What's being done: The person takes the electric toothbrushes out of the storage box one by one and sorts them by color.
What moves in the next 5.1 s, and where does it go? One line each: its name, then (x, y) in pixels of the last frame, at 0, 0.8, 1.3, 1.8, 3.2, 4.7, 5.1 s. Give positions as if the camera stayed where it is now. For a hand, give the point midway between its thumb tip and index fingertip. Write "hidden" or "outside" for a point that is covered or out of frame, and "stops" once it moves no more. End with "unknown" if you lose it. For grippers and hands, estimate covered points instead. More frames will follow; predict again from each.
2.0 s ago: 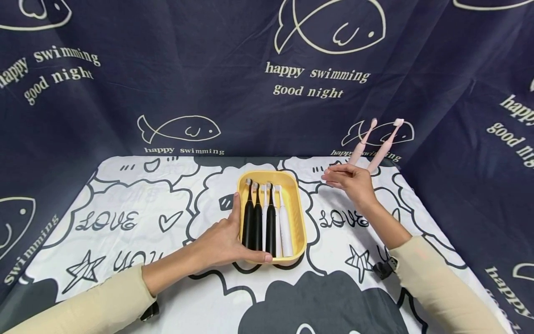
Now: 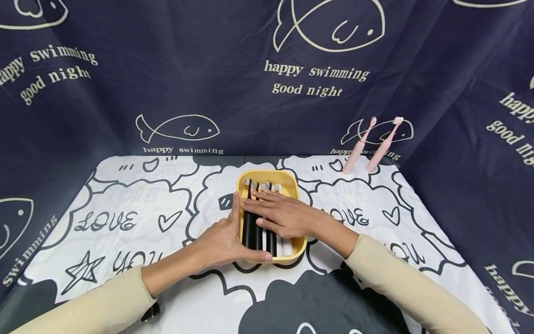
pink electric toothbrush: hidden (248, 227) (248, 227) (249, 220) (244, 212) (260, 190) (269, 181)
black electric toothbrush: (271, 238) (273, 239) (282, 240) (282, 236) (281, 223) stops
black electric toothbrush: (258, 230) (259, 233) (273, 239) (269, 236) (269, 224) stops
right hand: (255, 214) (254, 221) (259, 219) (255, 211) (249, 198) (270, 174) (280, 166)

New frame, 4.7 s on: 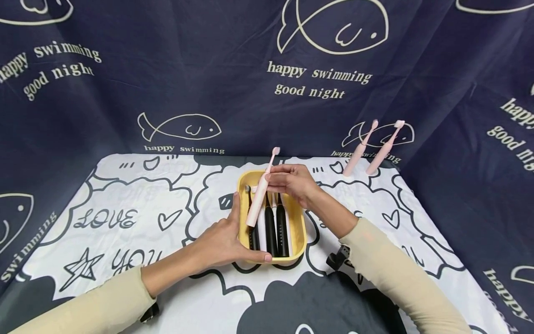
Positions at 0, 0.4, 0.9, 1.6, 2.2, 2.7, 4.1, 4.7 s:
pink electric toothbrush: (261, 190) (271, 182) (284, 170) (307, 155) (324, 148) (333, 148) (334, 151) (335, 152)
right hand: (271, 174) (282, 167) (297, 157) (321, 142) (338, 138) (345, 138) (342, 143) (343, 146)

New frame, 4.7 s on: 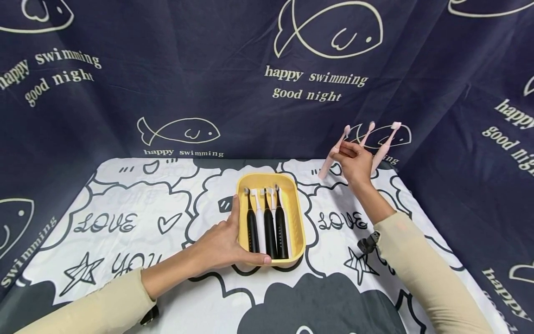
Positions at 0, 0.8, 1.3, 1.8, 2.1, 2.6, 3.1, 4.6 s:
right hand: (340, 148) (344, 154) (344, 160) (332, 166) (322, 172) (305, 180) (293, 188) (280, 200)

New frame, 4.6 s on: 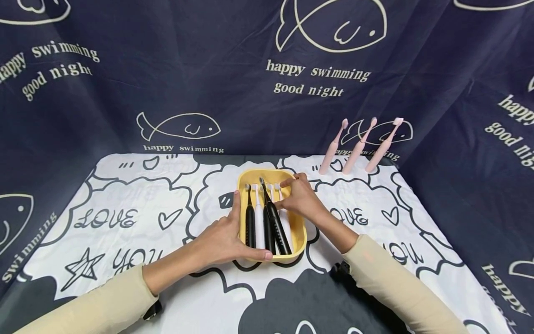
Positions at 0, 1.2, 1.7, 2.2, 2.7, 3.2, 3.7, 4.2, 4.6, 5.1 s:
white electric toothbrush: (285, 221) hidden hidden hidden hidden hidden (283, 222) (283, 219) (285, 213) (288, 203)
right hand: (281, 197) (280, 198) (281, 197) (283, 196) (287, 200) (285, 201) (284, 208) (281, 207) (288, 198) (296, 195)

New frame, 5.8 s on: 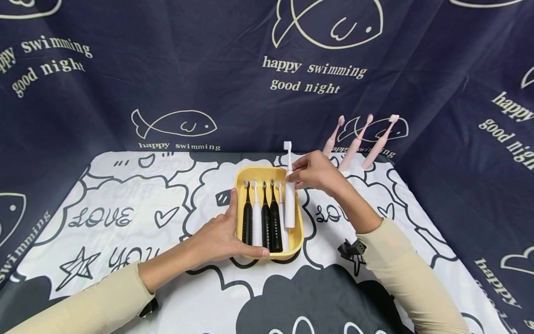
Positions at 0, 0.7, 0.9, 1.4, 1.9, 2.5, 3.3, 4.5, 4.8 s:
white electric toothbrush: (290, 188) (299, 176) (303, 171) (314, 166) (324, 164) (336, 162) (350, 163) (372, 159) (378, 159)
right hand: (293, 175) (307, 163) (312, 159) (324, 154) (335, 155) (348, 154) (364, 155) (387, 152) (392, 153)

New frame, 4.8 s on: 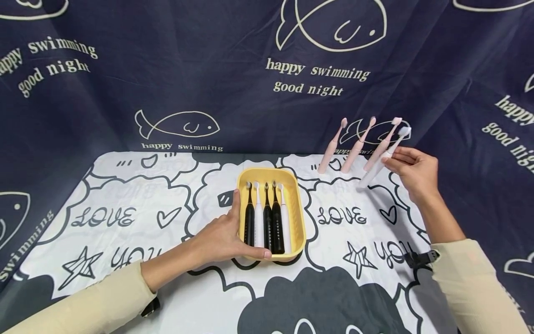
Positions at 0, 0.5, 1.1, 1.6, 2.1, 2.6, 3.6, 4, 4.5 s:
white electric toothbrush: (380, 161) (389, 160) (391, 161) stops
right hand: (394, 156) (400, 155) (402, 156) (403, 158) (400, 163) (404, 170) (396, 177) (391, 179) (383, 181)

